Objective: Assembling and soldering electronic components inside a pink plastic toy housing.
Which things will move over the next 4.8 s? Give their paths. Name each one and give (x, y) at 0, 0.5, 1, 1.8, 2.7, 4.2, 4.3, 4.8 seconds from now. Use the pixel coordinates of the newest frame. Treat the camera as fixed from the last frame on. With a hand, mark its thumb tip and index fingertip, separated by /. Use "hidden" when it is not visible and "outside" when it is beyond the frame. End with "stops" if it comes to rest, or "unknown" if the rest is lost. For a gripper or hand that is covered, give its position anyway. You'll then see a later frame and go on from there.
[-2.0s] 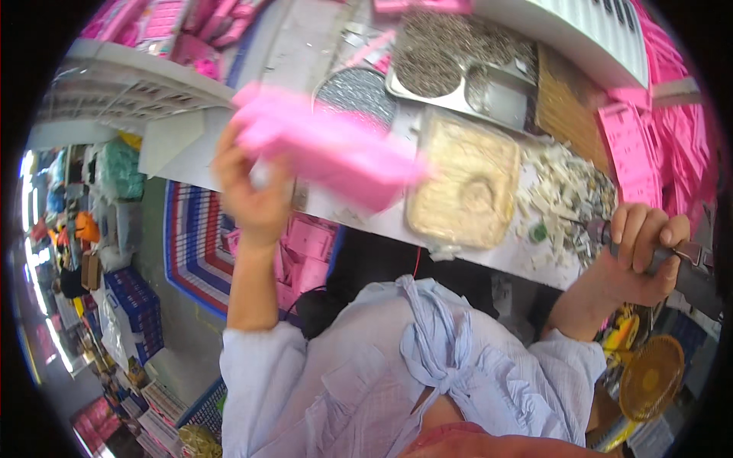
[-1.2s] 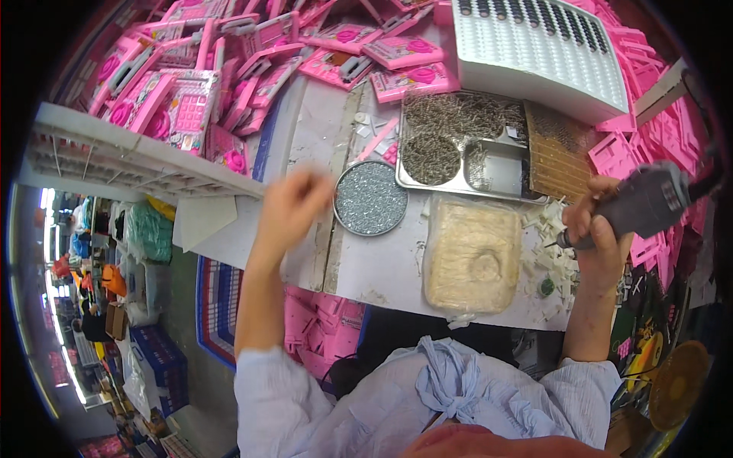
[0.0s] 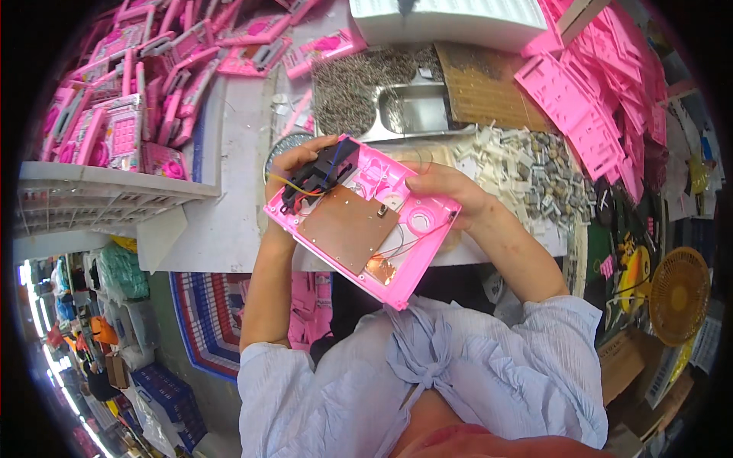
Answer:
open pink toy housing with circuit board: (361, 221) (411, 196) stops
left hand: (323, 184)/(309, 150) (405, 260)/(412, 239) (408, 258)/(416, 234) (392, 293)/(388, 289) (383, 268)/(383, 258) (380, 261)/(380, 249) stops
right hand: (411, 164)/(369, 174) (443, 207)/(454, 161) (454, 228)/(449, 210) (392, 265)/(384, 245) outside (444, 232)/(437, 222) (442, 235)/(435, 224) (500, 194)/(498, 182)

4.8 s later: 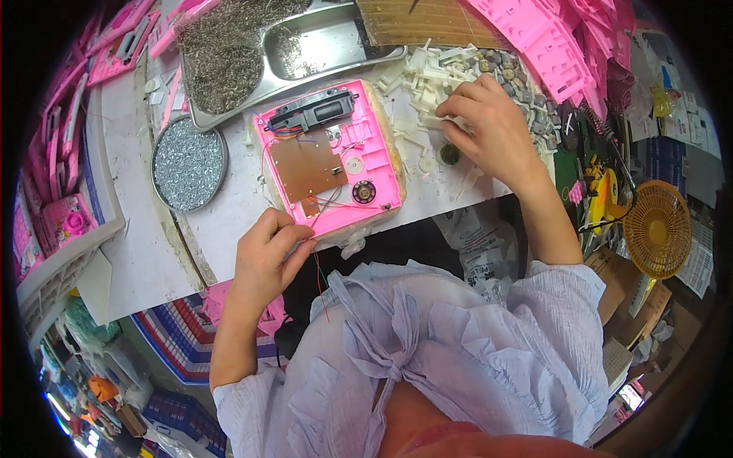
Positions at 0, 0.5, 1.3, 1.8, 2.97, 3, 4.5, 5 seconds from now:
white plastic latch: hidden (431, 96) (343, 39) (342, 35) (418, 169) (407, 183) (404, 162) (365, 166)
small metal spring: hidden hidden (309, 39) (324, 42) hidden hidden (375, 164) hidden
left hand: (309, 244)/(305, 233) (294, 56)/(292, 47) (298, 26)/(301, 27) (318, 44)/(320, 40) (319, 120)/(319, 106) (330, 154)/(333, 138) (331, 154)/(326, 152) (327, 165)/(319, 158)
right hand: (448, 128)/(443, 114) (439, 106)/(441, 95) (334, 48)/(338, 29) (337, 46)/(347, 35) (421, 172)/(417, 138) (416, 197)/(412, 162) (413, 173)/(410, 152) (383, 174)/(368, 158)

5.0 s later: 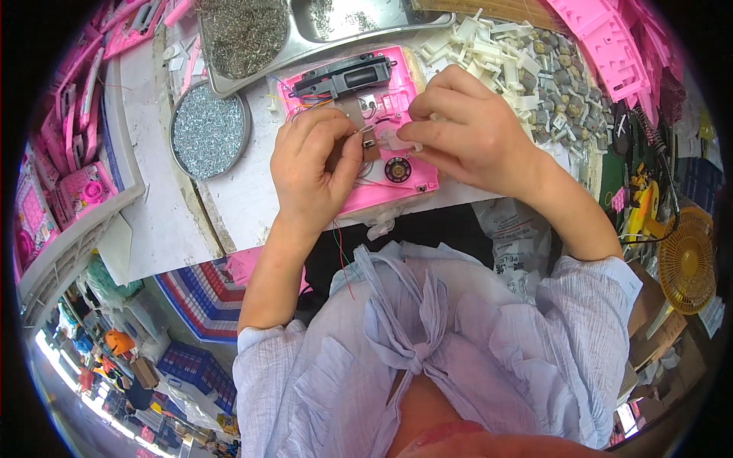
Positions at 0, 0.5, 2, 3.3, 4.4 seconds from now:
small gray motor: hidden hidden (521, 142) (499, 137) (421, 177)
left hand: (358, 137)/(350, 129) (378, 170)/(391, 151) outside (552, 18)/(536, 4) (409, 204)/(400, 180)
right hand: (421, 152)/(405, 133) (406, 151)/(396, 133) (529, 167)/(516, 112) (509, 149)/(501, 123) (429, 201)/(415, 155)

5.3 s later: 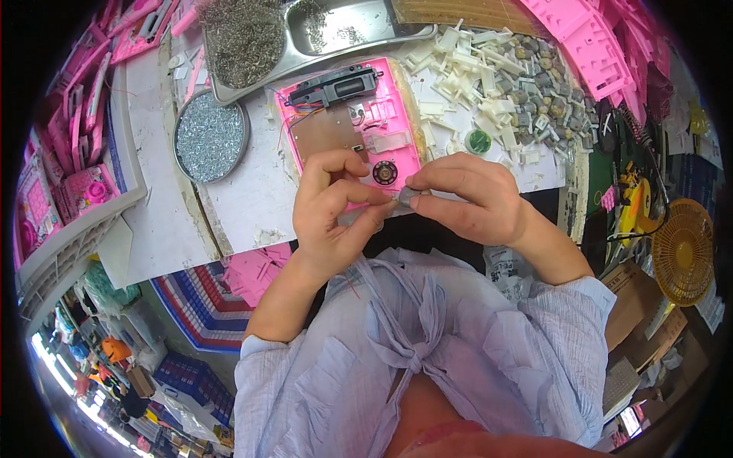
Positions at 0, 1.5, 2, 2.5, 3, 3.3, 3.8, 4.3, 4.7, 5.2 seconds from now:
small gray motor: (409, 197) (383, 110) stops
black soldering iron: hidden hidden hidden hidden hidden hidden (650, 161) (610, 150) (421, 97) (491, 169)
left hand: (387, 204)/(381, 195) (317, 150)/(313, 140) (318, 149)/(314, 138) (351, 140)/(347, 112) (365, 112)/(367, 106) (366, 113)/(367, 104) (372, 112)/(370, 108) (375, 117)/(372, 115) (372, 119)/(371, 115) (381, 128)/(376, 118)
right hand: (428, 213)/(416, 198) (399, 111)/(394, 94) (322, 127)/(314, 115) (382, 110)/(377, 99) (390, 111)/(397, 102) (585, 138)/(591, 132) (667, 179)/(662, 164) (627, 189)/(629, 170) (394, 116)/(390, 77) (475, 171)/(479, 148)

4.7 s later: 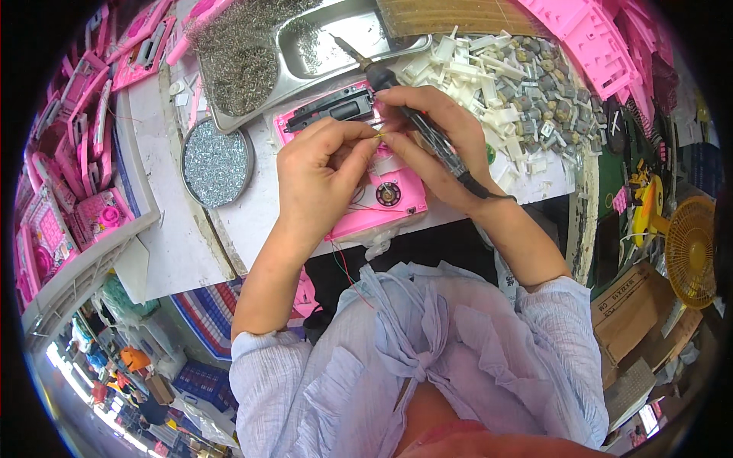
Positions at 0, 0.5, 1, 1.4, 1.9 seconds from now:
black soldering iron: (415, 118) (494, 182) (486, 180) stops
right hand: (391, 137)/(383, 98) (478, 188)/(481, 164) (469, 185)/(473, 162) (469, 184)/(472, 160) (466, 186)/(467, 158)

